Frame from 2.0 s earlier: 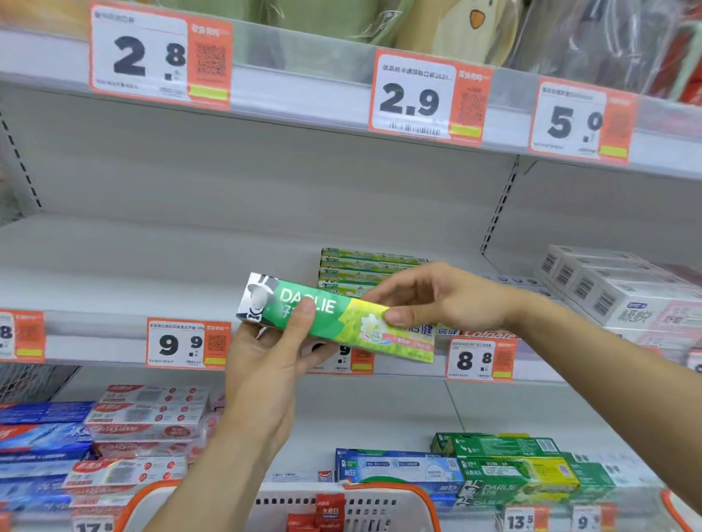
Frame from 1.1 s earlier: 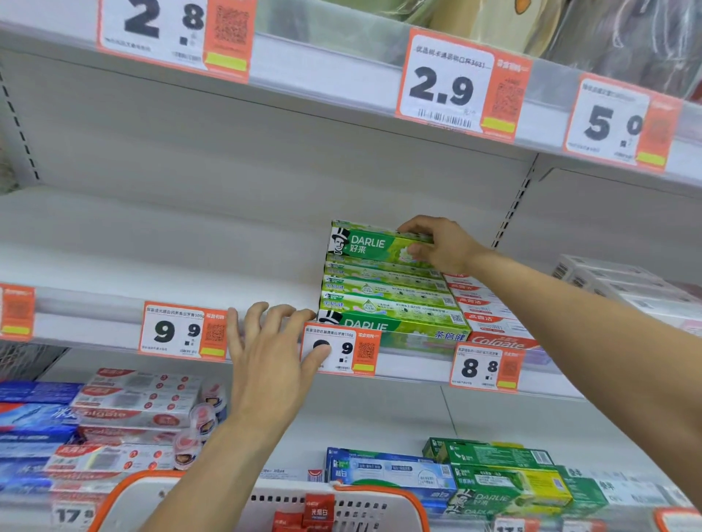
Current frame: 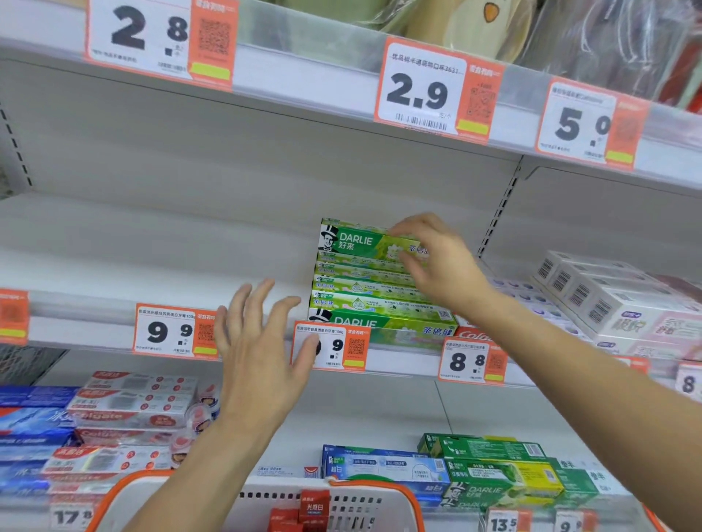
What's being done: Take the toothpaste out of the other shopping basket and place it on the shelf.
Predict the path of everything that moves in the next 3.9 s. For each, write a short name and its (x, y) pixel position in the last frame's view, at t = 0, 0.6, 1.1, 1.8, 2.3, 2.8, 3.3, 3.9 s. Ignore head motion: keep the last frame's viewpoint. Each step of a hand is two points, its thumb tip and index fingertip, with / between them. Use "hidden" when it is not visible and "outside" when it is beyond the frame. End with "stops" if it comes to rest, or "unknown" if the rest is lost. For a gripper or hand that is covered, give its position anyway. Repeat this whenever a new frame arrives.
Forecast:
green Darlie toothpaste box: hidden outside outside outside outside (426, 499) (436, 468) (378, 246)
green Darlie toothpaste box: hidden outside outside outside outside (340, 503) (377, 468) (337, 410)
left hand: (313, 335)/(300, 307) outside outside outside outside (345, 527)/(341, 473) (410, 449)/(391, 420) (352, 371)/(344, 374)
right hand: (404, 254)/(391, 233) outside outside outside outside (416, 472)/(398, 463) (425, 458)/(405, 417) (405, 265)/(399, 226)

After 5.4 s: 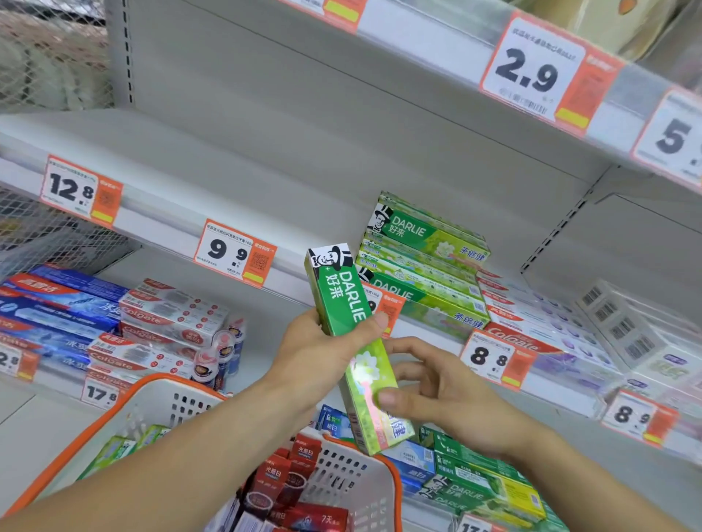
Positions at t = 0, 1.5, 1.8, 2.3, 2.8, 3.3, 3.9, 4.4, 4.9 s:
green Darlie toothpaste box: (359, 349) (423, 244) (439, 251) stops
pair of red Colgate toothpaste boxes: (285, 474) (285, 474) (285, 474) (285, 474) (278, 475) (289, 487) (317, 448) (302, 277) (278, 191)
left hand: (386, 316)/(374, 314) (349, 312)/(345, 270) (352, 293)/(342, 263) (251, 510)/(259, 454) outside/(217, 486) (265, 515)/(280, 478) (330, 428)/(314, 385) (269, 206)/(262, 212) (252, 242)/(242, 185)
right hand: (382, 400)/(373, 353) (459, 262)/(452, 236) (469, 286)/(461, 283) (303, 492)/(327, 461) (274, 476)/(299, 433) (299, 509)/(300, 474) (329, 431)/(331, 392) (305, 262)/(322, 217) (268, 168)/(285, 131)

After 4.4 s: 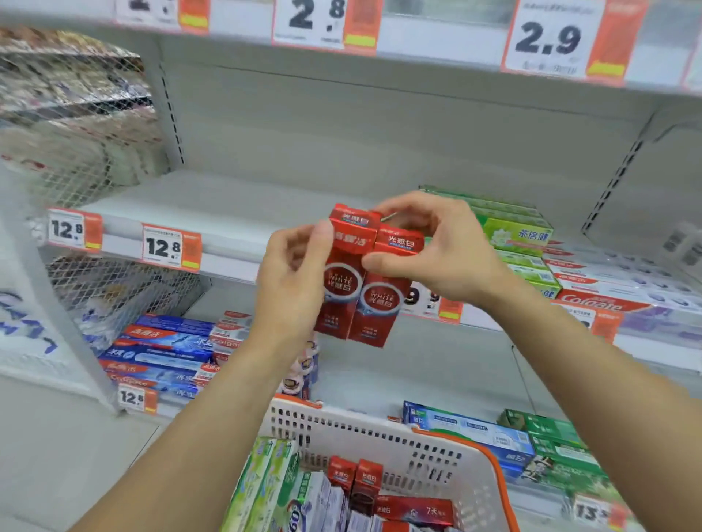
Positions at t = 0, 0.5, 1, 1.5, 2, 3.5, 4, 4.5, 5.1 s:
pair of red Colgate toothpaste boxes: (366, 279) (326, 208) (310, 208) (300, 210) (300, 210) (300, 210) (300, 210) (312, 206) (312, 208)
pair of red Colgate toothpaste boxes: (354, 480) (354, 480) (354, 480) (354, 480) (355, 472) (410, 391) (396, 187) (399, 187) (378, 217)
left hand: (329, 223)/(322, 229) (314, 258)/(295, 210) (303, 260)/(278, 229) (301, 270)/(296, 273) outside/(320, 460) (405, 426)/(405, 381) (318, 254)/(274, 214) (301, 235)/(255, 200) (323, 232)/(285, 204)
right hand: (369, 264)/(374, 221) (315, 190)/(322, 154) (295, 186)/(311, 170) (367, 284)/(369, 282) (369, 490)/(373, 440) (443, 374)/(433, 336) (412, 153)/(423, 129) (405, 158)/(411, 127) (371, 187)/(379, 171)

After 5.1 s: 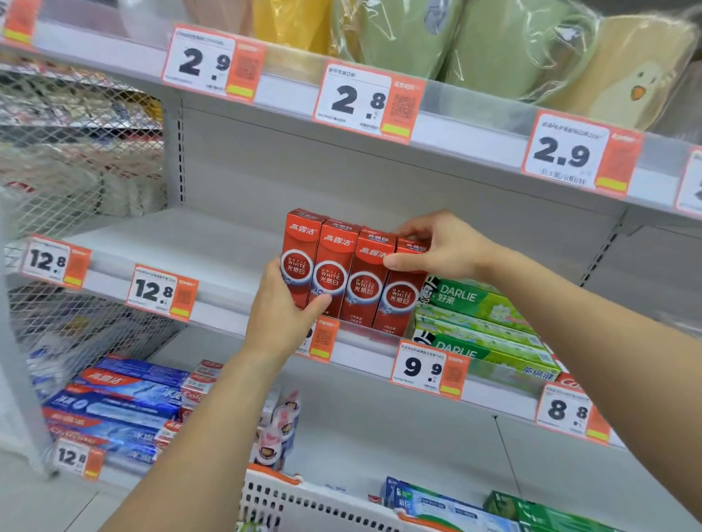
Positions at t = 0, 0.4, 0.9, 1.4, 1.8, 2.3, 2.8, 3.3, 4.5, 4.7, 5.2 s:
red Colgate toothpaste box: outside outside outside outside outside outside outside outside outside (562, 501) (567, 417)
left hand: (330, 294)/(294, 261) (337, 300)/(303, 270) (338, 308)/(306, 267) (365, 385)/(368, 386) outside outside outside outside (429, 513)/(412, 484) (475, 470)/(453, 406) (493, 405)/(450, 401)
right hand: (386, 257)/(392, 241) (394, 261)/(400, 247) (424, 265)/(443, 233) (450, 447)/(453, 444) outside outside outside outside outside/(497, 530) (602, 474)/(537, 466) (586, 402)/(559, 378)

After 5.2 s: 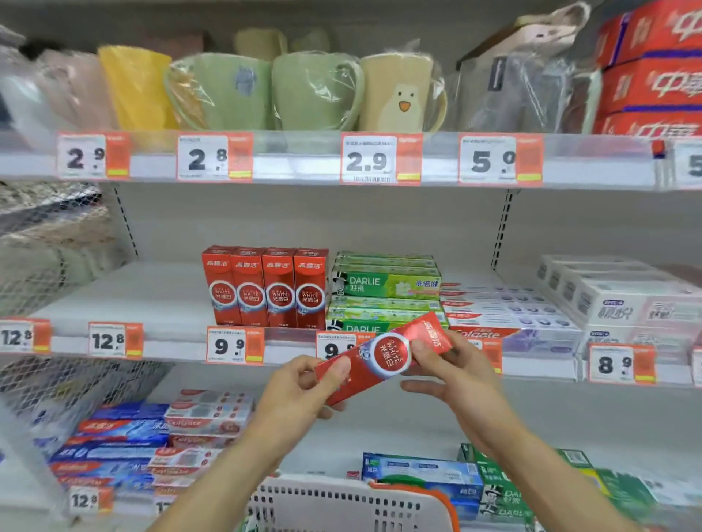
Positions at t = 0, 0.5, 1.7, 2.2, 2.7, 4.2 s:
red Colgate toothpaste box: (384, 358) (407, 256) (313, 243) stops
left hand: (347, 363)/(337, 369) (317, 286)/(286, 244) (312, 278)/(301, 243) (311, 281)/(303, 234) (295, 425)/(290, 432) outside
right hand: (413, 344)/(412, 330) (434, 270)/(449, 272) (318, 241)/(315, 237) (344, 244)/(342, 232) (344, 427)/(342, 420) outside

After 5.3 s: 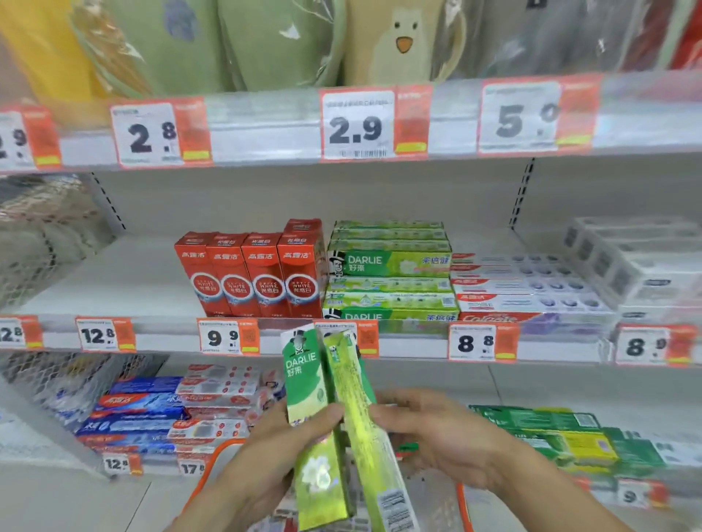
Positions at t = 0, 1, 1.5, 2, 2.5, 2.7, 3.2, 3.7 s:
green Darlie toothpaste box: (369, 430) (387, 269) (384, 272) (387, 273) (387, 273) (387, 273) (387, 273) hidden
green Darlie toothpaste box: (315, 426) (292, 414) (301, 406) (298, 396) (303, 396) (308, 390) (361, 326) (400, 277)
left hand: (357, 414)/(345, 388) (337, 389)/(337, 389) (332, 393)/(333, 386) (325, 386)/(332, 376) (314, 380)/(313, 377) (309, 377)/(311, 358) (321, 339)/(309, 316) (323, 295)/(294, 220)
right hand: (361, 412)/(353, 411) (417, 281)/(406, 248) (400, 276)/(391, 256) (335, 372)/(334, 353) (340, 441)/(333, 380) (362, 411)/(348, 389) (421, 346)/(414, 308) (437, 290)/(430, 262)

